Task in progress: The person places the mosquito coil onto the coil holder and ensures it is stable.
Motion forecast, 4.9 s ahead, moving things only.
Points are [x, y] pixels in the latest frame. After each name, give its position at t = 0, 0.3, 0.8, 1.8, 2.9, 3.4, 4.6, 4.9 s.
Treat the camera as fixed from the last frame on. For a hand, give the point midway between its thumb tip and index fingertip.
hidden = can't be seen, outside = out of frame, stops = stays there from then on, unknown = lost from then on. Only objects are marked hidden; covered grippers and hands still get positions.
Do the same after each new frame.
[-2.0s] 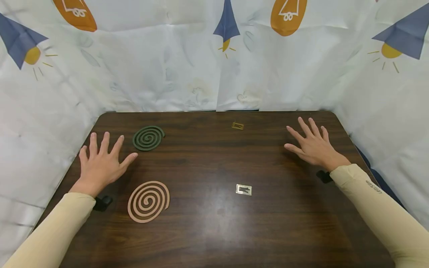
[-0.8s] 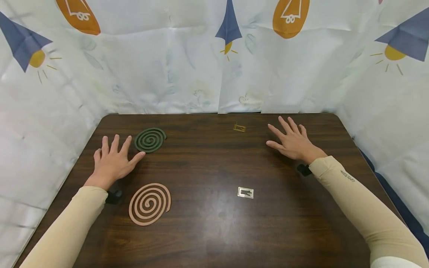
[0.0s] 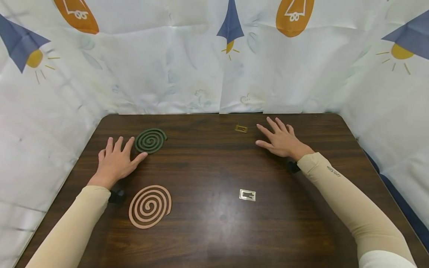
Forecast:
left hand: [130, 145] [132, 144] [133, 141] [135, 142] [136, 140] [136, 141] [140, 135] [141, 135]
right hand: [252, 133] [248, 135] [242, 137] [239, 140] unknown

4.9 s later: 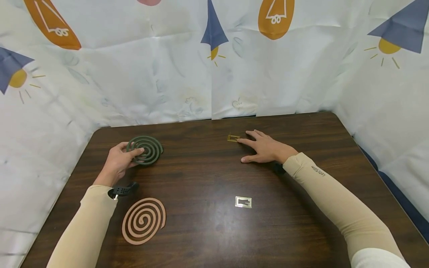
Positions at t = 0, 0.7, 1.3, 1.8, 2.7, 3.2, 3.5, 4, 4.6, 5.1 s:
green spiral mosquito coil: [145, 150] [146, 147] [154, 142] [161, 140] [170, 137] [176, 137] [179, 135] [184, 133] [190, 133] [194, 131]
left hand: [132, 146] [135, 142] [142, 138] [149, 135] [158, 132] [163, 132] [166, 130] [172, 128] [177, 128] [181, 126]

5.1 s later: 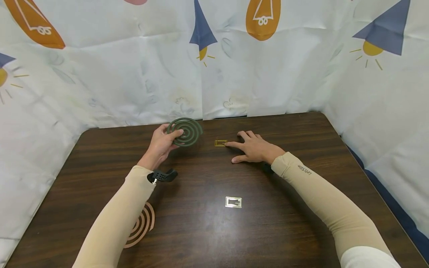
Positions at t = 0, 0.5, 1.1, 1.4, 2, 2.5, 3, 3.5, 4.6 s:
green spiral mosquito coil: [184, 132] [188, 132] [194, 133] [197, 132] [202, 133] [206, 134] [208, 134] [210, 135] [214, 137]
left hand: [171, 126] [175, 127] [182, 127] [185, 126] [190, 127] [194, 128] [196, 129] [199, 129] [203, 132]

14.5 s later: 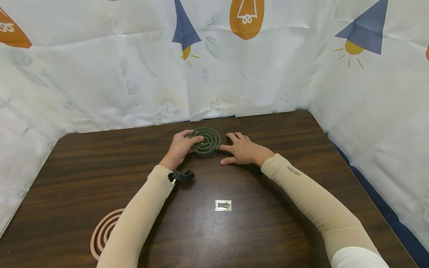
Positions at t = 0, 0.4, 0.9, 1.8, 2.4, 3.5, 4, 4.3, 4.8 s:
left hand: [193, 133] [194, 134] [194, 134] [193, 135] [193, 136] [188, 140] [181, 142] [172, 145] [156, 152]

